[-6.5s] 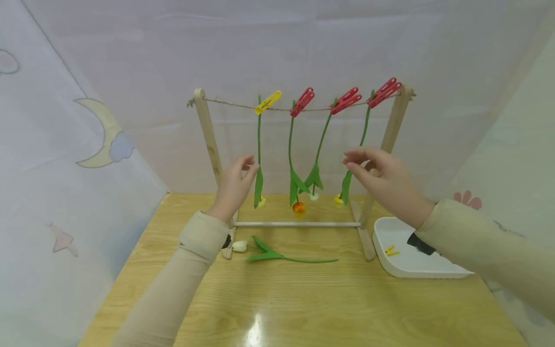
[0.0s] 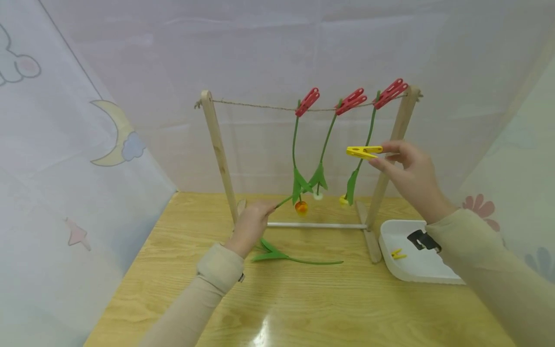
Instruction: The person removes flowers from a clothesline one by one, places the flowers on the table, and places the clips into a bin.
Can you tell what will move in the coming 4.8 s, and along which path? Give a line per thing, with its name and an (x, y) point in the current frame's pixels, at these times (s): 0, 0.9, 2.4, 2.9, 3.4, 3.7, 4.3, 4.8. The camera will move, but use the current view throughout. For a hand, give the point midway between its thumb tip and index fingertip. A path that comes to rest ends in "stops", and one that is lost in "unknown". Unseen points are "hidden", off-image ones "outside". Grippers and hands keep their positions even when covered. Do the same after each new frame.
pale yellow artificial tulip: (271, 209) (281, 221) (285, 241) (283, 248) (277, 251) (278, 251) (277, 253) (275, 255)
yellow clothespin: (364, 152) (382, 170) (405, 201) (409, 208) (408, 216) (407, 220) (405, 228) (399, 239)
left hand: (282, 207) (292, 223) (302, 244) (304, 253) (304, 259) stops
right hand: (381, 156) (398, 174) (424, 204) (427, 211) (423, 218) (422, 222) (419, 230) (412, 240)

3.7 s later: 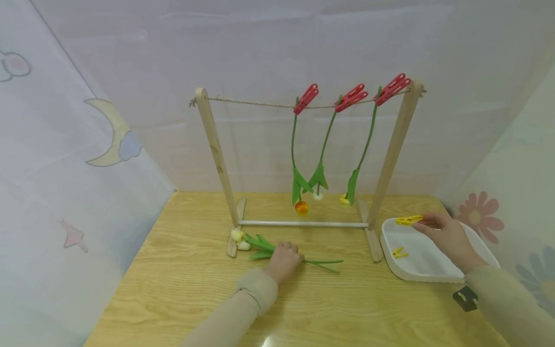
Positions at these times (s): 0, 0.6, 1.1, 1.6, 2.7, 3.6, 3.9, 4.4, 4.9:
yellow clothespin: (409, 221) (407, 229) (401, 239) (398, 243) (394, 249) stops
left hand: (302, 263) (305, 260) (306, 261) (306, 262) (298, 235) (295, 205) (296, 193) (298, 177) (300, 168)
right hand: (424, 221) (421, 229) (414, 239) (408, 243) (405, 236) (408, 209) (403, 198) (388, 181) (373, 174)

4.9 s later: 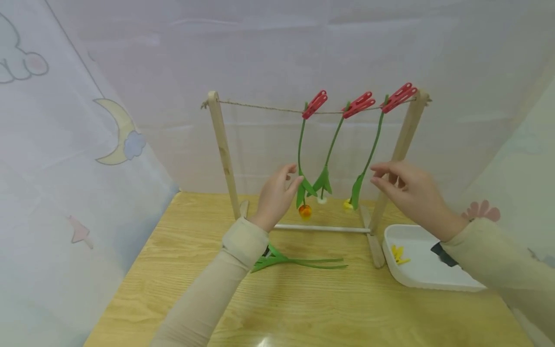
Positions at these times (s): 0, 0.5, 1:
left hand: (306, 171) (308, 161) (305, 157)
right hand: (378, 179) (363, 160) (351, 134)

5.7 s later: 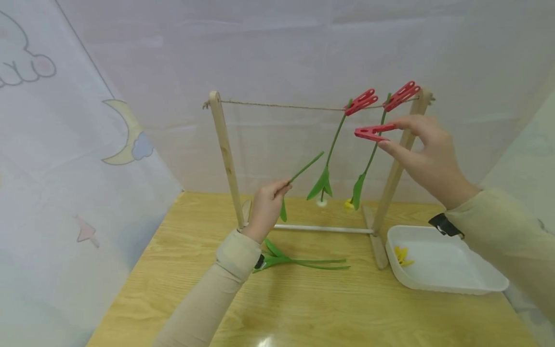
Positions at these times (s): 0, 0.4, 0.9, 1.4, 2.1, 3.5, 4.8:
orange artificial tulip: (285, 186) (285, 189) (287, 194) (295, 203) (298, 221) (299, 238) (297, 245)
red clothespin: (375, 133) (382, 141) (391, 149) (399, 161) (409, 178) (422, 203) (418, 220)
left hand: (298, 185) (299, 188) (301, 194) (305, 202) (311, 220) (315, 242) (316, 252)
right hand: (392, 136) (400, 145) (406, 153) (414, 163) (425, 182) (439, 204) (434, 221)

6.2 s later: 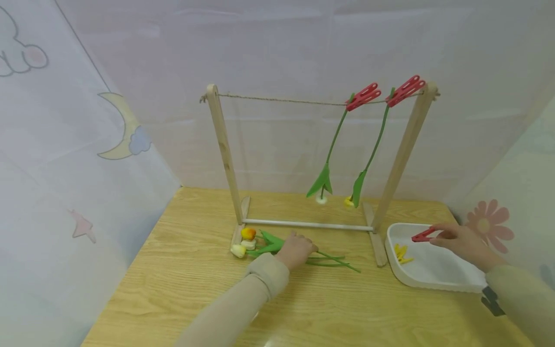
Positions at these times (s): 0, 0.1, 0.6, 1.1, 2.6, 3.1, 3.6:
red clothespin: (425, 235) (424, 236) (422, 237) (418, 238) hidden (414, 254) (414, 254)
left hand: (318, 255) (317, 255) (316, 256) (316, 257) (310, 260) (305, 259) (309, 250)

